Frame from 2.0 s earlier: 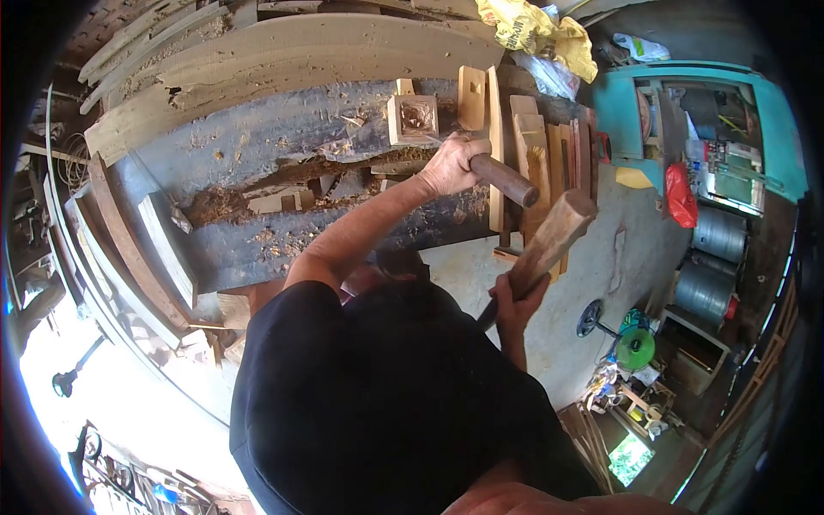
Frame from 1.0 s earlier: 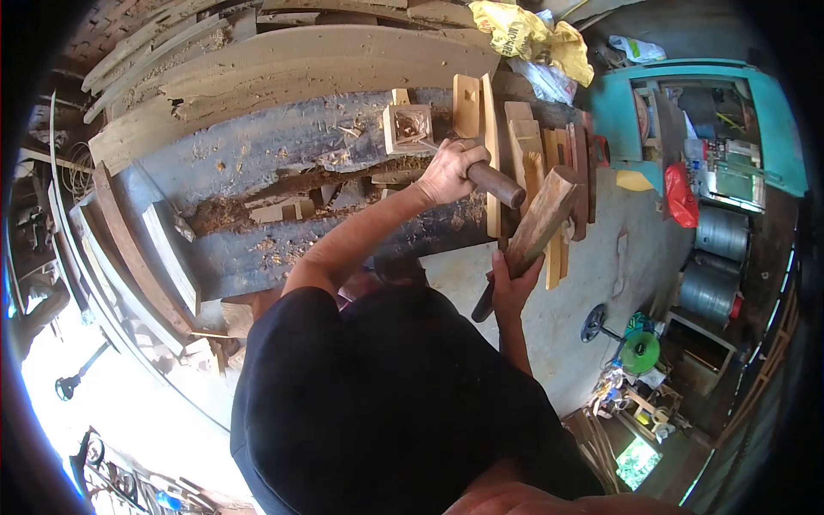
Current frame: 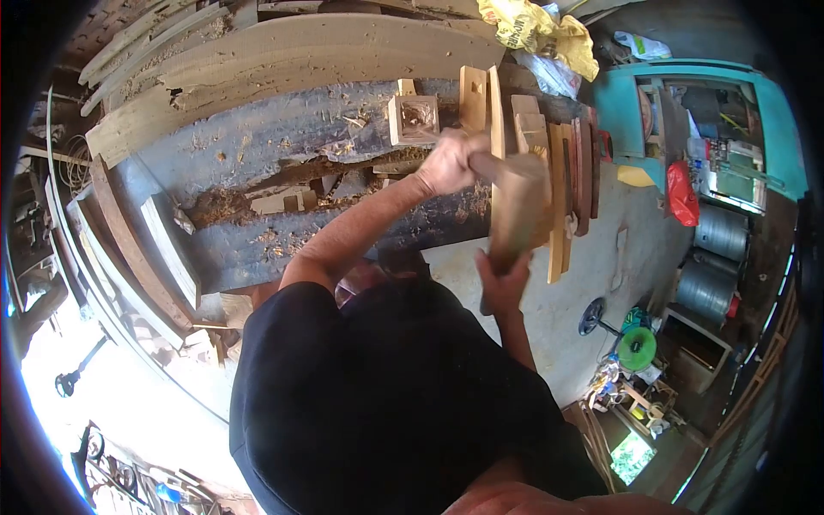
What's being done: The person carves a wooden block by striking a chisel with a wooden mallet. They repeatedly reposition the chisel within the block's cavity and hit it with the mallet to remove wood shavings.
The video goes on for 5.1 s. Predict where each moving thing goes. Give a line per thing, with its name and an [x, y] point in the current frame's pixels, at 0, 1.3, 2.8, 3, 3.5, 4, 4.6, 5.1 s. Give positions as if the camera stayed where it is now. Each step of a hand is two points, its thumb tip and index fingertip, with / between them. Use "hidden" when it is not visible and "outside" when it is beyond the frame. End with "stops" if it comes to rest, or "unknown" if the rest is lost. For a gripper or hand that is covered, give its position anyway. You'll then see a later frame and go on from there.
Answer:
chisel with dark wooden handle: [476, 162] [461, 162] [476, 167] [476, 169] [479, 172] [476, 169] [483, 163] [455, 97]
wooden mallet: [512, 225] [512, 228] [535, 256] [538, 256] [548, 256] [537, 258] [524, 246] [572, 275]
left hand: [475, 166]/[482, 154] [465, 167]/[467, 151] [484, 171]/[482, 158] [483, 174]/[484, 162] [483, 176]/[482, 163] [484, 177]/[484, 160] [484, 169]/[485, 155] [487, 108]/[480, 94]
right hand: [486, 267]/[515, 251] [481, 252]/[507, 237] [493, 278]/[524, 269] [490, 279]/[526, 265] [502, 275]/[537, 261] [489, 276]/[507, 270] [489, 269]/[506, 259] [506, 288]/[545, 266]

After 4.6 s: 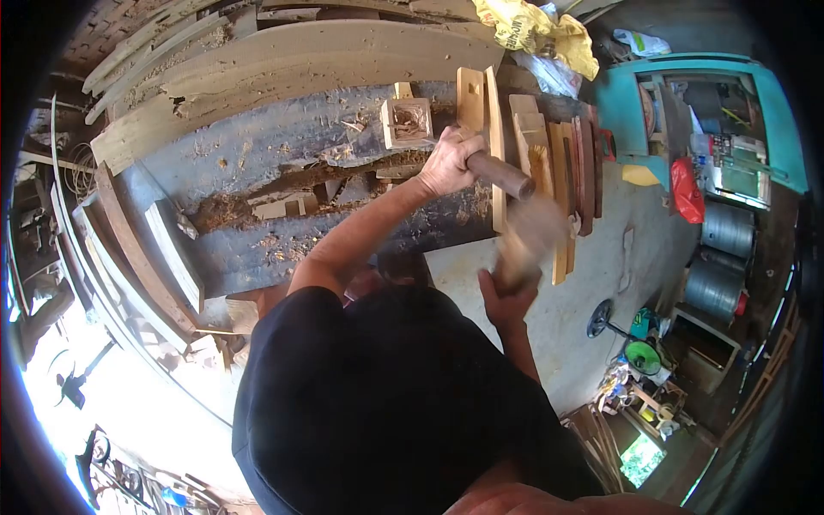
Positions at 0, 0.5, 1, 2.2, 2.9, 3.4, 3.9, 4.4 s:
chisel with dark wooden handle: [479, 162] [447, 97] [470, 177] [457, 164] [457, 98] [455, 168] [449, 167] [464, 162]
wooden mallet: [523, 245] [573, 273] [611, 307] [506, 224] [549, 230] [552, 246] [507, 228] [512, 233]
left hand: [481, 168]/[481, 154] [479, 106]/[472, 92] [482, 184]/[478, 167] [469, 168]/[467, 156] [474, 121]/[471, 109] [461, 171]/[462, 160] [461, 169]/[454, 158] [463, 166]/[466, 155]
right hand: [488, 269]/[504, 258] [504, 287]/[544, 264] [543, 292]/[570, 261] [489, 261]/[511, 254] [507, 247]/[537, 235] [510, 267]/[539, 251] [482, 252]/[505, 241] [475, 259]/[508, 246]

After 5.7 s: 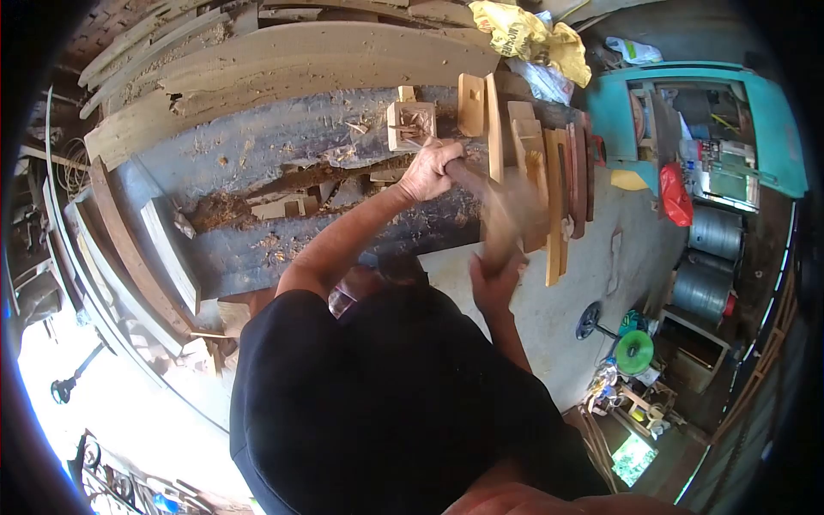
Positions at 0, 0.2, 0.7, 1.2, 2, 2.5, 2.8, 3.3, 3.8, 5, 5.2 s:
chisel with dark wooden handle: [456, 169] [472, 149] [339, 133] [363, 201] [331, 219] [490, 178] [506, 151] [503, 134] [499, 133] [396, 124] [377, 122]
wooden mallet: [506, 229] [537, 234] [470, 210] [494, 185] [494, 185] [490, 214] [516, 200] [631, 173] [666, 209] [549, 203] [538, 213]
left hand: [464, 173]/[465, 161] [474, 154]/[475, 143] [361, 137]/[349, 134] [364, 206]/[362, 194] [346, 219]/[327, 214] [489, 181]/[491, 160] [507, 156]/[514, 139] [508, 140]/[506, 130] [506, 141]/[502, 129] [409, 126]/[405, 118] [390, 124]/[380, 114]
right hand: [477, 273]/[496, 259] [498, 250]/[525, 240] [457, 218]/[478, 210] [413, 139]/[419, 123] [449, 153]/[460, 140] [460, 214]/[475, 194] [492, 212]/[501, 199] [590, 196]/[595, 191] [596, 200]/[610, 185] [521, 224]/[532, 217] [511, 233]/[524, 221]

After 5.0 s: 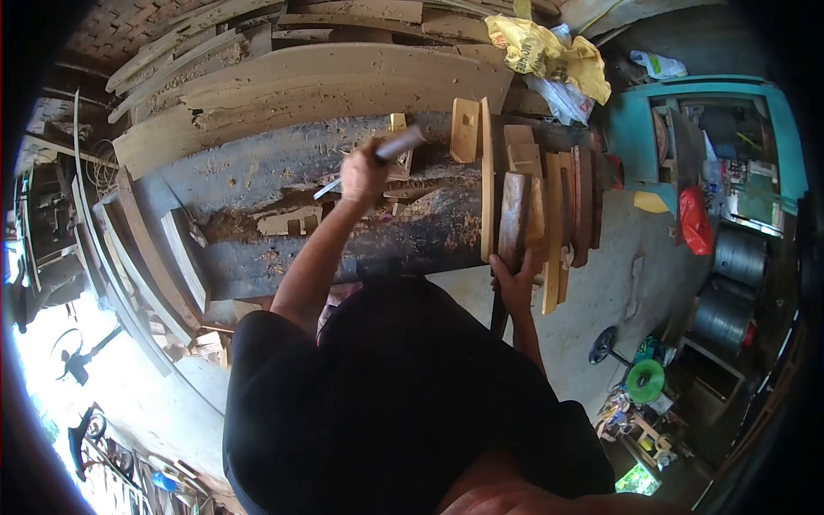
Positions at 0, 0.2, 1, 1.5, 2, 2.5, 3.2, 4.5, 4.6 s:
chisel with dark wooden handle: [377, 156] [363, 153] [391, 140] [425, 180] [461, 219] [455, 218] [444, 211] [435, 210] [436, 212]
wooden mallet: [509, 242] [501, 250] [495, 264] [506, 290] [495, 305] [492, 313] [457, 283] [535, 369] [459, 263]
left hand: [389, 158]/[386, 150] [375, 155]/[367, 144] [401, 150]/[403, 135] [434, 182]/[438, 174] [459, 227]/[463, 214] [458, 228]/[466, 213] [453, 215]/[453, 205] [453, 212]/[445, 199] [452, 217]/[444, 204]
right hand: [494, 257]/[510, 249] [485, 265]/[505, 252] [474, 281]/[497, 271] [484, 299]/[500, 294] [473, 319]/[489, 319] [468, 325]/[485, 324] [445, 303]/[475, 290] [467, 311]/[489, 303] [453, 299]/[476, 290]

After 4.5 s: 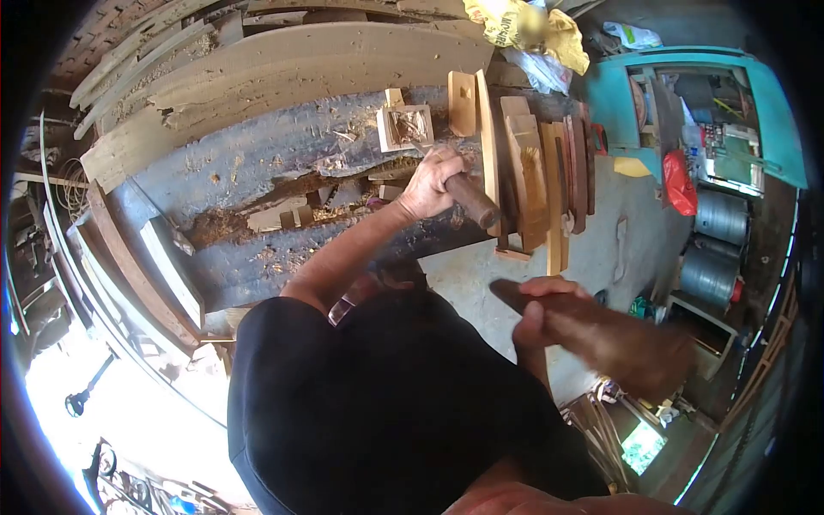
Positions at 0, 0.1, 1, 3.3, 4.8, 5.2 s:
chisel with dark wooden handle: [456, 184] [455, 186] [463, 184] [470, 174] [465, 181] [456, 180]
wooden mallet: [599, 335] [500, 236] [518, 250] [538, 250] [535, 247] [564, 250]
left hand: [474, 185]/[466, 172] [472, 191]/[464, 177] [469, 187]/[472, 174] [474, 178]/[479, 165] [469, 185]/[475, 172] [457, 187]/[460, 170]
right hand: [506, 287]/[528, 276] [482, 276]/[505, 264] [484, 274]/[510, 259] [492, 273]/[504, 266] [500, 270]/[521, 254] [514, 277]/[540, 257]

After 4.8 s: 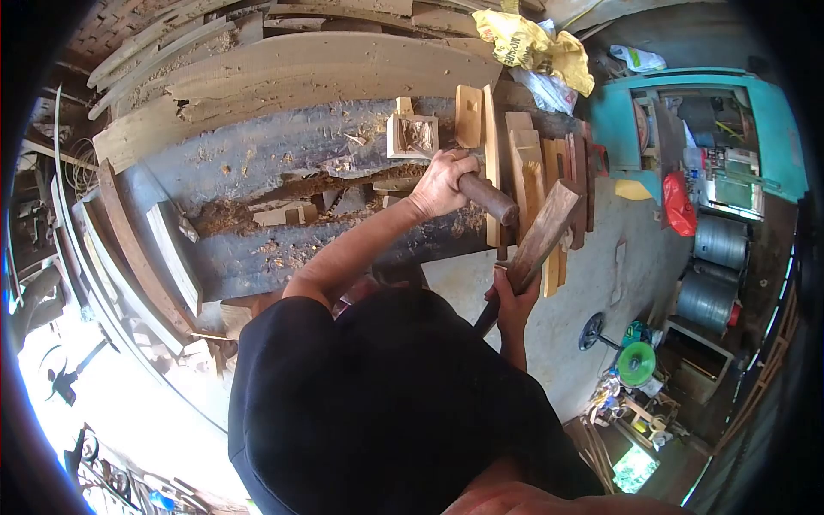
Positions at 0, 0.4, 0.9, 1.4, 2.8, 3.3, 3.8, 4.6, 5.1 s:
chisel with dark wooden handle: [467, 184] [459, 183] [451, 193] [455, 201] [463, 187] [458, 180] [462, 185] [465, 179] [462, 154]
wooden mallet: [533, 251] [561, 252] [531, 257] [514, 254] [534, 260] [506, 242] [494, 246] [572, 268] [585, 237]
left hand: [472, 188]/[478, 176] [460, 191]/[464, 174] [461, 199]/[456, 187] [447, 204]/[463, 191] [464, 194]/[470, 179] [460, 192]/[464, 176] [461, 198]/[468, 185] [466, 186]/[469, 173] [473, 167]/[466, 156]
right hand: [498, 272]/[519, 258] [511, 276]/[537, 260] [489, 278]/[510, 269] [476, 277]/[503, 268] [489, 287]/[521, 274] [472, 279]/[501, 267] [478, 284]/[497, 273] [513, 292]/[556, 272] [535, 269]/[568, 254]

